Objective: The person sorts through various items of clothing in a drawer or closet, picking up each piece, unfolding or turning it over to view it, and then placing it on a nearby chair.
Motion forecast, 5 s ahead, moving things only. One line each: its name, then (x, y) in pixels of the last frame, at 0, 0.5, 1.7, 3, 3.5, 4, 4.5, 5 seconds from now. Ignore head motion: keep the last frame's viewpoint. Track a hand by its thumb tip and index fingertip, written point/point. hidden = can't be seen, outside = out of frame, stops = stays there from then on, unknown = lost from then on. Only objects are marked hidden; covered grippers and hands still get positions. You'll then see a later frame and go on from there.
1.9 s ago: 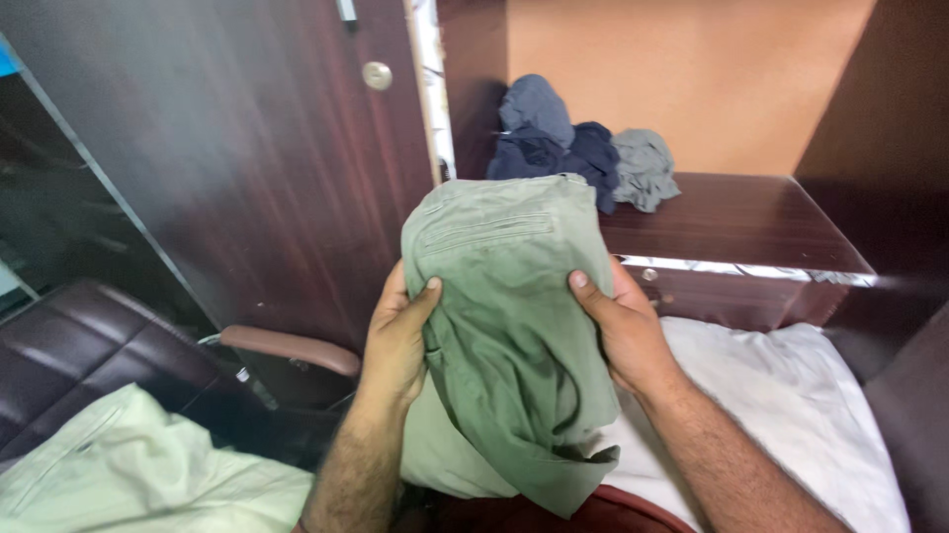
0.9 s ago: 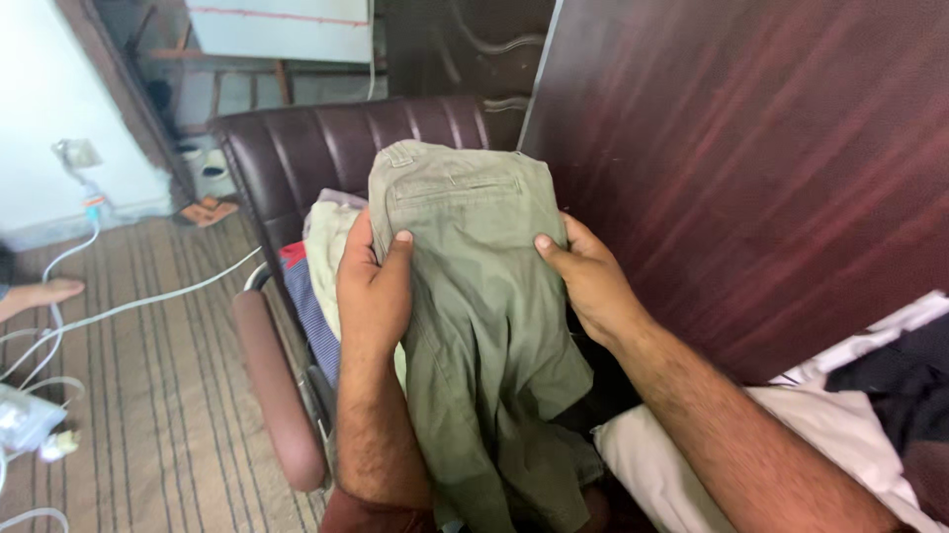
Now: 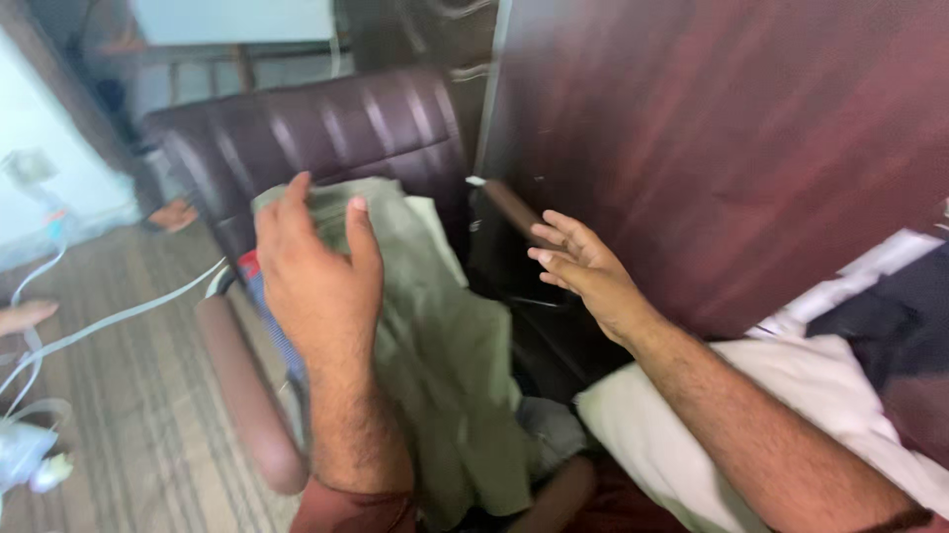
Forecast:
left hand: (348, 202)/(282, 175) outside/(936, 262) outside (942, 287)/(943, 307) outside outside outside outside
right hand: (544, 255)/(546, 215) (923, 312)/(926, 260) outside outside outside outside outside outside

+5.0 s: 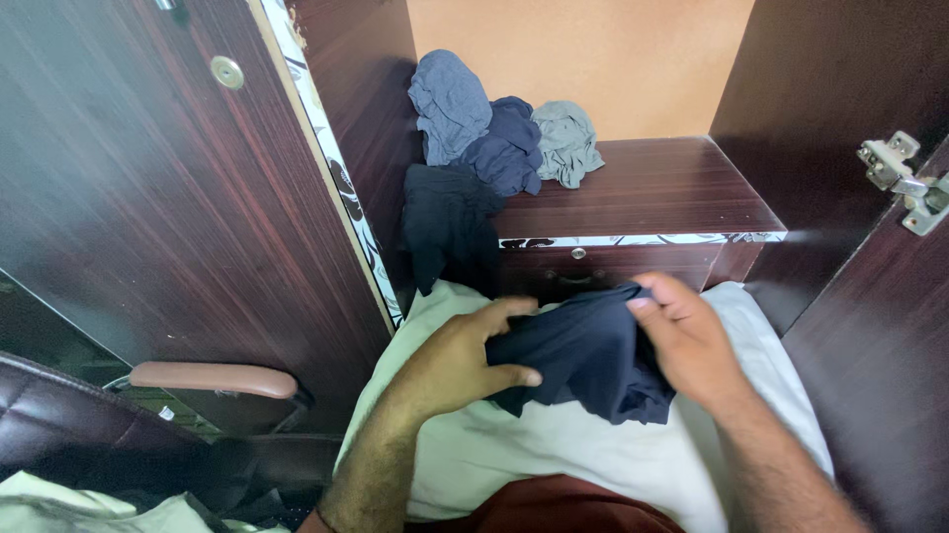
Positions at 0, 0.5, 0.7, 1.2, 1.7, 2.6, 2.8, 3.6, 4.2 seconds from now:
dark navy garment: (586, 352) (615, 342) (614, 358) (590, 330) (580, 353) (560, 323) (558, 324) (557, 388) (542, 347)
left hand: (546, 372)/(530, 289) (499, 375)/(493, 337) (463, 419)/(475, 388) (406, 306)/(404, 263) (427, 374)/(431, 366) (383, 257)/(417, 239) (384, 256)/(418, 240) (541, 344)/(548, 290) (517, 335)/(508, 282)
right hand: (631, 299)/(614, 299) (744, 266)/(727, 254) (760, 260)/(746, 252) (787, 243)/(771, 246) (731, 264)/(722, 270) (735, 274)/(702, 246) (731, 274)/(699, 247) (597, 388)/(558, 323) (619, 294)/(590, 294)

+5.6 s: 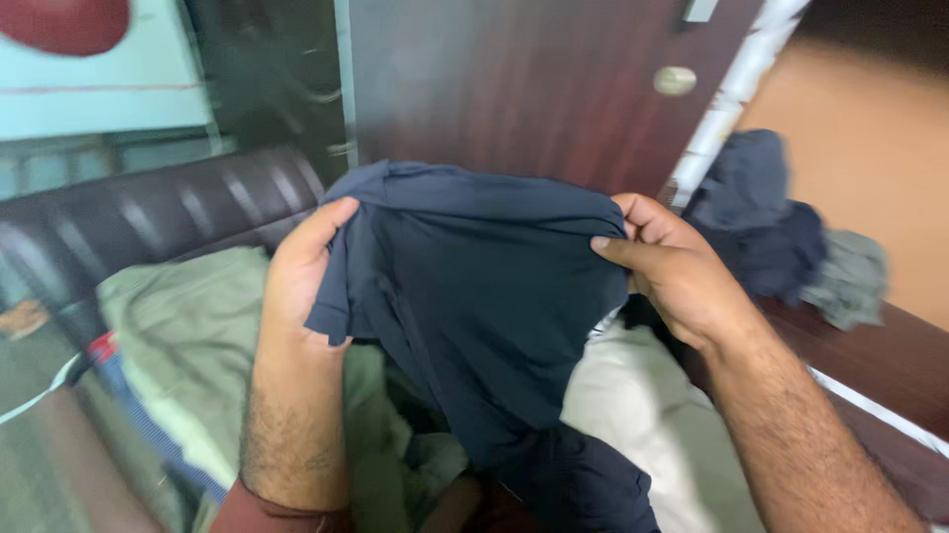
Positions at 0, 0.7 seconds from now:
dark navy garment: (482, 311) (306, 383)
left hand: (346, 205)/(386, 188) (111, 324)/(133, 304)
right hand: (598, 241)/(589, 222) (319, 265)/(326, 246)

